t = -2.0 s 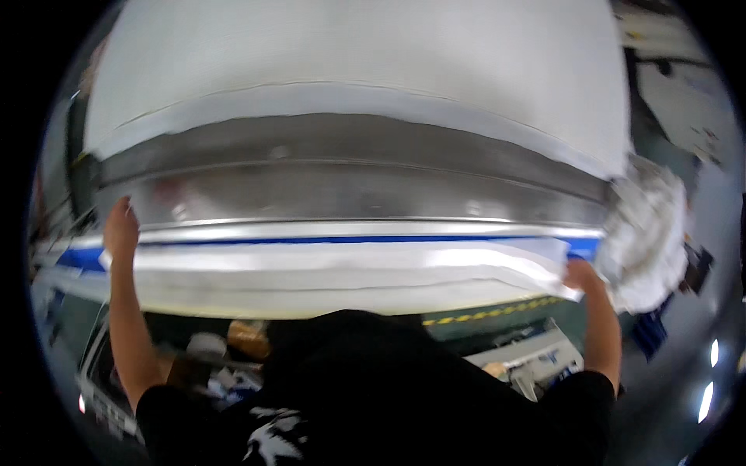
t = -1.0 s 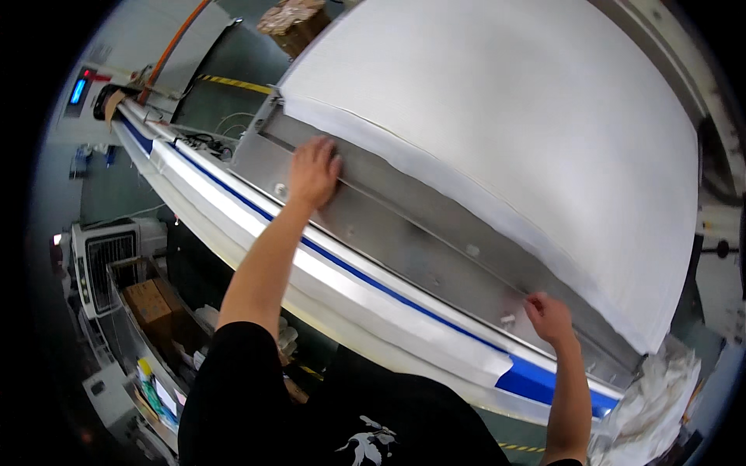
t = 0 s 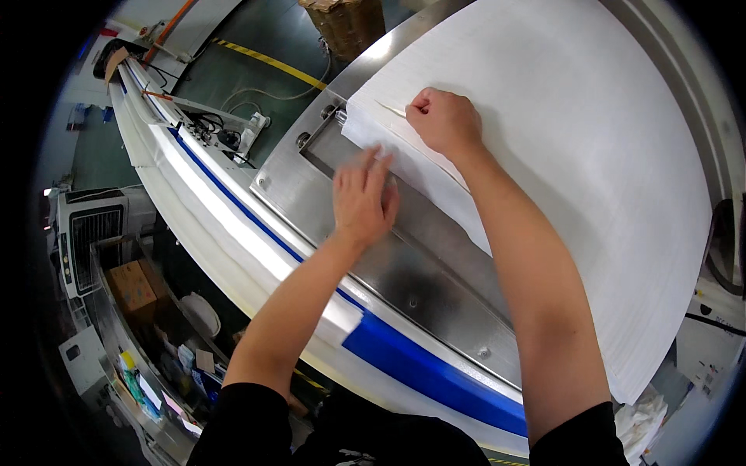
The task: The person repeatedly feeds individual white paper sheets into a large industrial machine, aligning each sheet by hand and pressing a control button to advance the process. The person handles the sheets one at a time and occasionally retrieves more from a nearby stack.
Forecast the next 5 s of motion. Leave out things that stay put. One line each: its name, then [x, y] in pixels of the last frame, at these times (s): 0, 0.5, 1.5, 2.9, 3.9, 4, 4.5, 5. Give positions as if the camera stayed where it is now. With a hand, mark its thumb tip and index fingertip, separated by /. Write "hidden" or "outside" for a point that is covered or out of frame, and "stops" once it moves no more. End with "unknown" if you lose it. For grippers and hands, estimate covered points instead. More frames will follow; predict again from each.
folded white paper bundle: hidden [454, 211] [526, 309] [450, 393] [445, 374] [452, 380] [443, 379] [368, 335]
left hand: [390, 186]/[389, 155] [362, 149]/[369, 131] [295, 92]/[297, 89] [226, 246]/[228, 241] [462, 343]/[473, 338] [494, 388]/[506, 386] [529, 415]/[525, 406] [420, 236]/[422, 218]
right hand: [415, 109]/[417, 111] [415, 110]/[417, 113] [621, 384]/[614, 390] [574, 457]/[574, 457] [550, 446]/[553, 443] [546, 446]/[549, 441] [526, 440]/[527, 427] [531, 405]/[531, 406]

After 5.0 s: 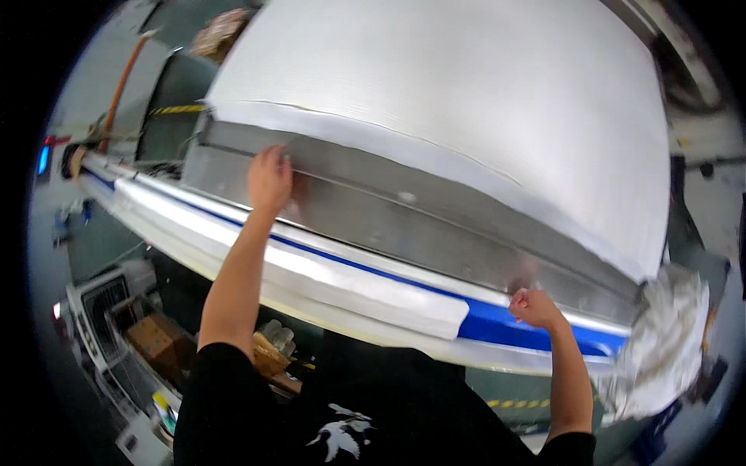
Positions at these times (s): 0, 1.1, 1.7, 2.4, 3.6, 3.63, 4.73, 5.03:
folded white paper bundle: hidden hidden [322, 126] [424, 181] [460, 185] [456, 190] [368, 297] [392, 306]
left hand: [288, 160]/[284, 146] [288, 159]/[279, 139] [238, 116]/[235, 99] [219, 127]/[228, 115] [171, 123]/[181, 115] [167, 126]/[176, 117] [177, 209]/[176, 208] [238, 187]/[240, 175]
right hand: [511, 306]/[515, 309] [252, 84]/[261, 81] [255, 80]/[262, 79] [567, 210]/[565, 224] [664, 310]/[664, 298] [665, 314]/[665, 301] [608, 365]/[607, 366] [600, 374]/[603, 372]

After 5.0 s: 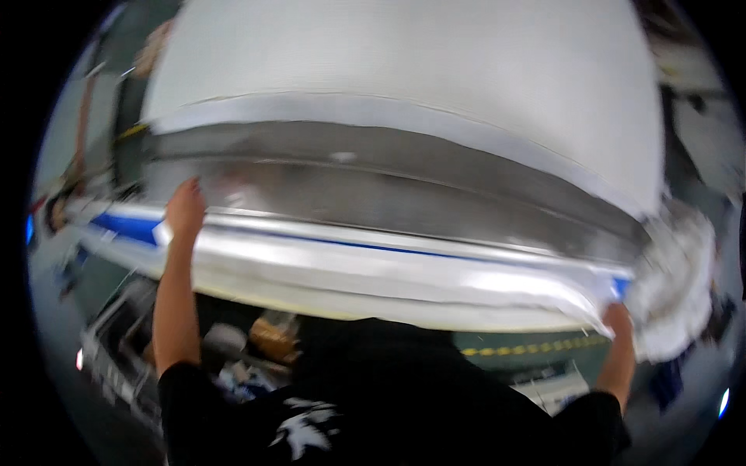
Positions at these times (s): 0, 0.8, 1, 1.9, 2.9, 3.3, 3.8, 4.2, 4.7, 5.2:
folded white paper bundle: [379, 268] [402, 267] [377, 263] [241, 249] [241, 249] [241, 249] [241, 249] hidden hidden hidden
folded white paper bundle: hidden hidden hidden hidden hidden hidden [262, 106] [334, 120] [432, 145] [439, 161]
left hand: [195, 190]/[195, 177] [514, 288]/[520, 276] [514, 286]/[493, 287] [232, 153]/[221, 142] [228, 147]/[215, 132] [176, 121]/[163, 106] [179, 129]/[170, 118] [167, 143]/[169, 119] [159, 126]/[162, 125] [150, 139]/[151, 138]
right hand: [605, 319]/[608, 317] [576, 319]/[572, 308] [555, 325]/[553, 312] [489, 234]/[493, 230] [187, 88]/[195, 83] [188, 86]/[196, 81] [182, 90]/[189, 86] [357, 108]/[376, 111] [618, 188]/[614, 196] [636, 231]/[638, 220]

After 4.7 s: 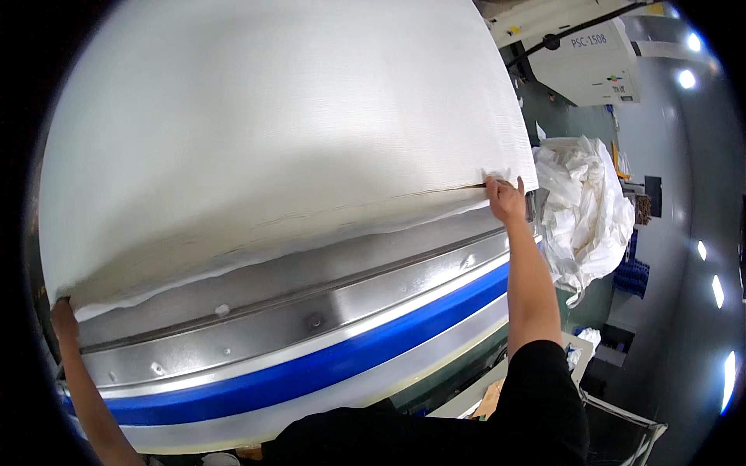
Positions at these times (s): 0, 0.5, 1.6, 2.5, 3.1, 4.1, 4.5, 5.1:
folded white paper bundle: [291, 233] [308, 239] [313, 376] [343, 333] [321, 356] [180, 375] stops
left hand: [63, 302]/[64, 299] [62, 318]/[62, 316] [128, 424]/[128, 421] [203, 338]/[200, 324] [434, 324]/[435, 311] [153, 330]/[147, 321] [119, 318]/[105, 310] [126, 321]/[109, 311]
right hand: [490, 179]/[489, 186] [526, 201]/[523, 190] [545, 276]/[546, 277] [532, 289]/[529, 279] [497, 311]/[486, 300] [382, 337]/[382, 330] [194, 311]/[198, 302] [68, 267]/[71, 259]

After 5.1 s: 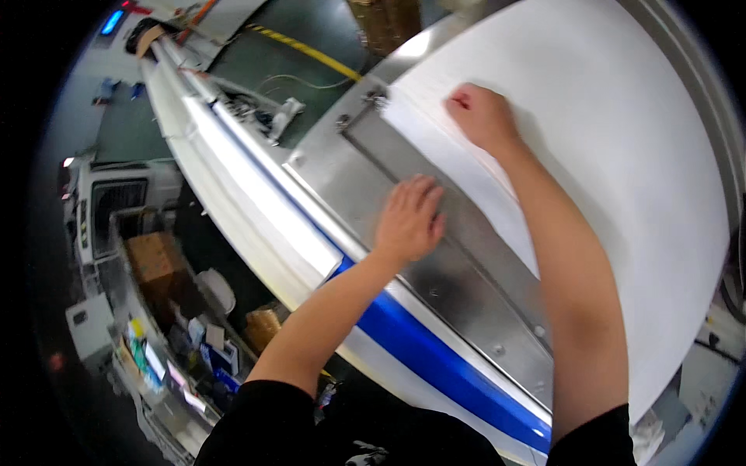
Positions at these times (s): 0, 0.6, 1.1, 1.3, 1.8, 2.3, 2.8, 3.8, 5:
folded white paper bundle: hidden hidden hidden hidden [485, 197] [475, 222] [516, 284] [518, 301] [432, 370]
right hand: [450, 105]/[454, 103] [450, 104]/[453, 105] [448, 100]/[451, 102] [446, 101]/[455, 102] [452, 97]/[457, 100] [515, 231]/[519, 234] [625, 388]/[613, 395] [628, 446]/[634, 438] outside

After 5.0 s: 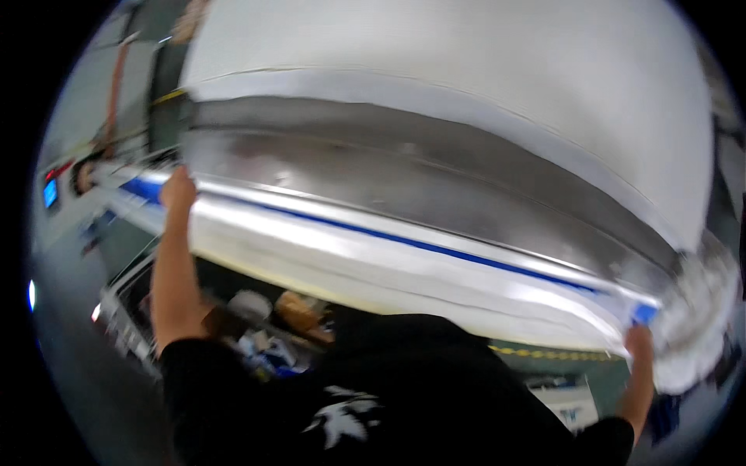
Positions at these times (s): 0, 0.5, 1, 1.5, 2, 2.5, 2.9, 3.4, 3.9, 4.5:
folded white paper bundle: [402, 268] [415, 267] [325, 248] [325, 248] [325, 248] [325, 248] [325, 248] hidden hidden hidden
folded white paper bundle: hidden hidden hidden hidden hidden [275, 86] [327, 98] [485, 136] [525, 166] [474, 168]
left hand: [185, 179]/[185, 176] [523, 279]/[538, 274] [268, 133]/[262, 116] [267, 124]/[255, 109] [267, 126]/[254, 109] [221, 91]/[209, 72] [214, 117]/[211, 100] [204, 97]/[213, 88] [184, 106]/[184, 104] [143, 139]/[153, 128]
right hand: [629, 339]/[631, 342] [586, 334]/[584, 315] [574, 303]/[579, 304] [295, 81]/[305, 78] [226, 59]/[233, 55] [228, 56]/[234, 53] [273, 94]/[290, 88] [648, 196]/[642, 211] [670, 254]/[673, 247] [691, 306]/[694, 291]

